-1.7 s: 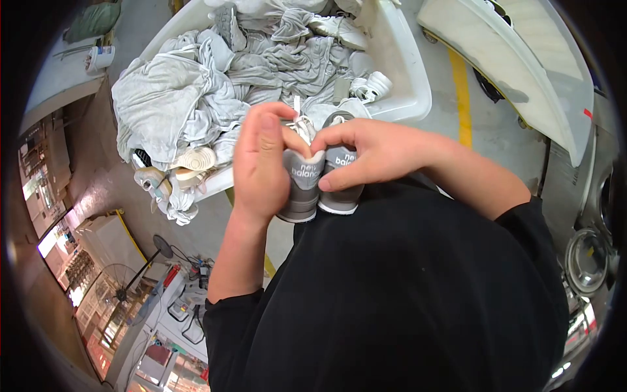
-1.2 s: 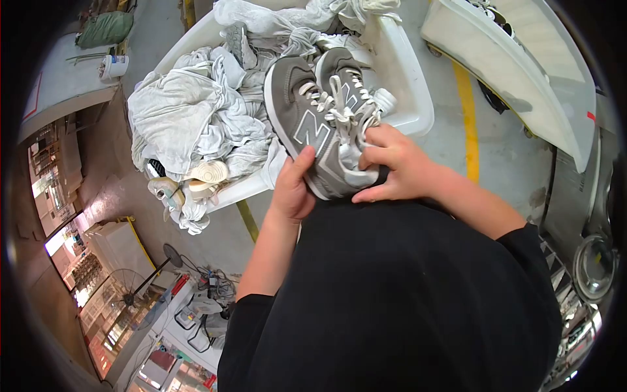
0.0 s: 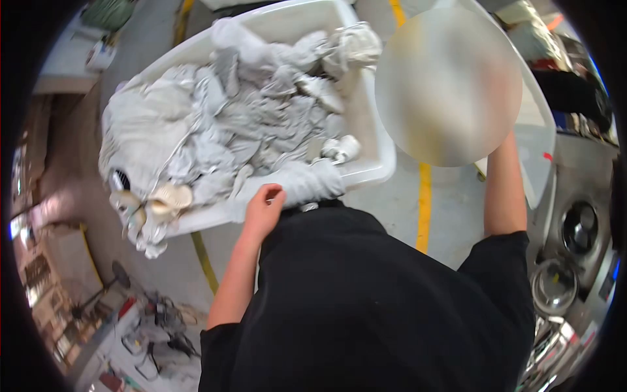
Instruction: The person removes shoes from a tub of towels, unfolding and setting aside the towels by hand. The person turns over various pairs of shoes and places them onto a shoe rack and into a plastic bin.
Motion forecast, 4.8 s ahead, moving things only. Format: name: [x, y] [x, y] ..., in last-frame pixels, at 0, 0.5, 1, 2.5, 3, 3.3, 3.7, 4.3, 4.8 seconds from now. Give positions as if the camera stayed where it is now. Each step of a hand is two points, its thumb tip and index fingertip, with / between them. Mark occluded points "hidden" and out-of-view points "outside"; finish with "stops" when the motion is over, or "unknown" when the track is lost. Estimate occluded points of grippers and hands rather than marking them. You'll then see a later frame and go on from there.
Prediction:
light grey towel: hidden hidden [228, 185] [319, 127] [308, 140] [309, 150] [315, 219] [278, 211] [298, 171]
left hand: [282, 194]/[279, 189] [240, 218]/[235, 215] [205, 222]/[199, 213] [310, 186]/[299, 174] [257, 211]/[259, 174] [299, 230]/[273, 182] [294, 306]/[287, 260] [158, 213]/[178, 206] [269, 209]/[246, 192]
right hand: [487, 60]/[487, 59] [287, 192]/[289, 183] [220, 188]/[221, 171] [327, 125]/[328, 128] [298, 186]/[293, 174] [277, 215]/[270, 191] [311, 296]/[292, 267] [339, 169]/[334, 166] [323, 174]/[340, 166]

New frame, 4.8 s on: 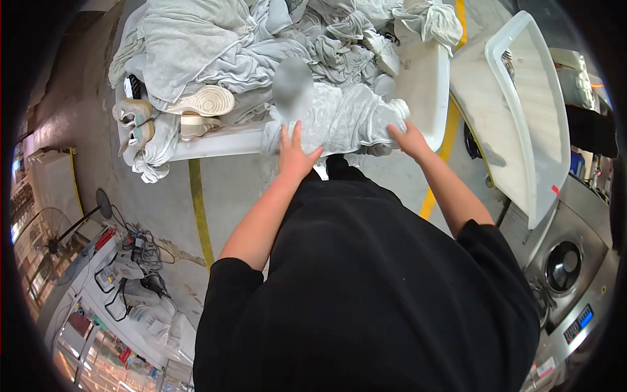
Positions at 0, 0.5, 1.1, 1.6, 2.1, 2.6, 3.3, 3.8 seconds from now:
light grey towel: [345, 118] [347, 116] [344, 54] [352, 87] [331, 133] stops
white chunky sneaker: hidden hidden hidden hidden [274, 102] [286, 103] [259, 83] [320, 124]
white chunky sneaker with heel tag: hidden hidden hidden hidden [368, 93] [357, 86] [378, 74] [412, 81]
left hand: [318, 146]/[299, 121] [295, 118]/[295, 105] [47, 171]/[41, 124] [181, 160]/[167, 127] [256, 144]/[249, 133] [263, 115]/[258, 121] [232, 115]/[230, 104] [243, 179]/[232, 139]
right hand: [390, 127]/[400, 125] [406, 116]/[410, 121] unknown

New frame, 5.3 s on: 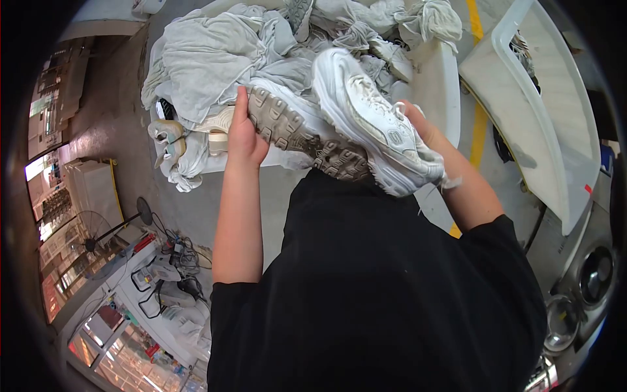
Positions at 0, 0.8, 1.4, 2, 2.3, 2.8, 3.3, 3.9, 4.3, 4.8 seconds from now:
white chunky sneaker: [302, 132] [368, 111] [394, 128] [367, 104] [423, 117] [570, 104] hidden hidden hidden hidden
white chunky sneaker with heel tag: [377, 122] [332, 127] [286, 153] [319, 128] [394, 121] [560, 75] hidden hidden hidden hidden
left hand: [238, 90]/[267, 85] [319, 147]/[321, 126] [257, 162]/[303, 141] [320, 154]/[298, 132] [332, 149]/[331, 134] unknown
right hand: [390, 111]/[364, 118] [377, 121]/[373, 108] [389, 153]/[397, 144] [355, 159]/[366, 138] [414, 132]/[407, 129] [599, 114]/[593, 109] [411, 138]/[415, 138] [389, 144]/[396, 147] [389, 139]/[397, 145] [372, 142]/[385, 147]

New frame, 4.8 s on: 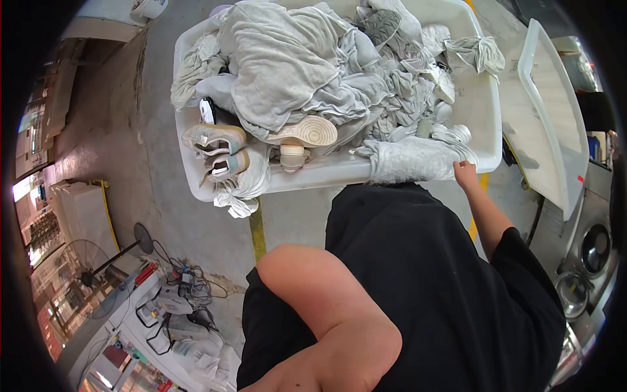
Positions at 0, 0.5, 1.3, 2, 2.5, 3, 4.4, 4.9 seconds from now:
light grey towel: [352, 132] [352, 132] [352, 132] [354, 130] [355, 129] [343, 132] [536, 155] [552, 166]
left hand: outside [269, 171]/[249, 146] outside [438, 310]/[471, 293] [390, 188]/[386, 173] [385, 194]/[383, 179] [519, 171]/[507, 165] [531, 184]/[525, 180]
right hand: [455, 161]/[460, 165] [444, 167]/[448, 170] [434, 171]/[437, 171] [432, 152]/[435, 152] [362, 123]/[368, 124] [344, 122]/[347, 119] [528, 178]/[540, 160] [533, 186]/[534, 161]

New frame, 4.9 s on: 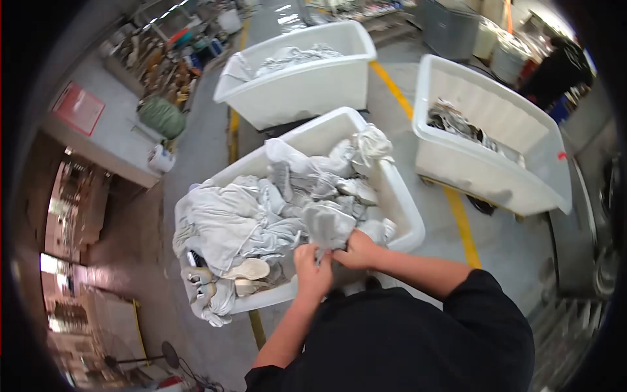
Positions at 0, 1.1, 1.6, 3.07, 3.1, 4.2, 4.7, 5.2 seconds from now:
light grey towel: [328, 225] [296, 294] [285, 280] [330, 263] [330, 263] [312, 229] [308, 263] [336, 269]
left hand: [329, 252]/[322, 252] [263, 316]/[271, 319] [242, 289]/[245, 281] [284, 276]/[277, 272] [283, 276]/[276, 272] [179, 253]/[171, 241] [209, 308]/[207, 295] [279, 314]/[280, 310]
right hand: [334, 252]/[325, 232] [396, 253]/[396, 254] [363, 231]/[363, 231] [382, 242]/[392, 242] [382, 239]/[389, 240] [386, 121]/[376, 122] [395, 225]/[393, 226] [357, 246]/[363, 245]

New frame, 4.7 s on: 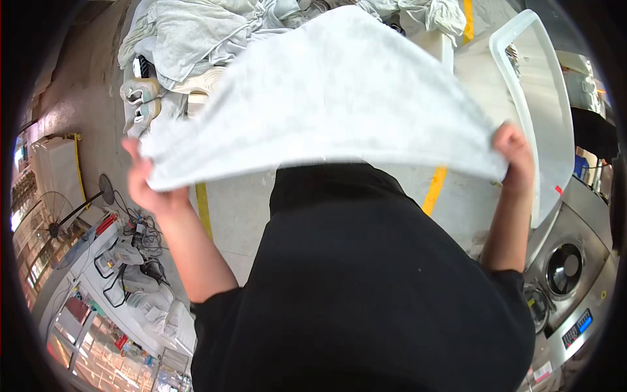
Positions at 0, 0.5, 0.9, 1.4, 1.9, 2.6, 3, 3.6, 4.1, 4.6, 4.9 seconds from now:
black sneaker with white sole: [320, 80] [320, 80] [322, 82] [319, 63] [280, 63] [284, 94] [316, 95] [326, 112] stops
black sneaker with white sole: [364, 82] [364, 82] [365, 76] [409, 56] [381, 56] [368, 91] [365, 108] [360, 112] stops
left hand: [139, 168]/[138, 138] [242, 156]/[242, 149] [310, 72]/[317, 67] [307, 57]/[301, 52] [264, 52]/[272, 53] [282, 129]/[269, 138] [321, 115]/[307, 115] [324, 133]/[316, 120] [314, 138]/[306, 125] [324, 139]/[307, 112] [319, 133]/[306, 111]
right hand: [502, 148]/[496, 145] [386, 106]/[389, 107] [351, 70]/[364, 81] [394, 53]/[401, 45] [386, 49]/[376, 38] [355, 102]/[379, 79] [384, 129]/[378, 108] [356, 130]/[372, 134] [360, 127]/[376, 124] stops

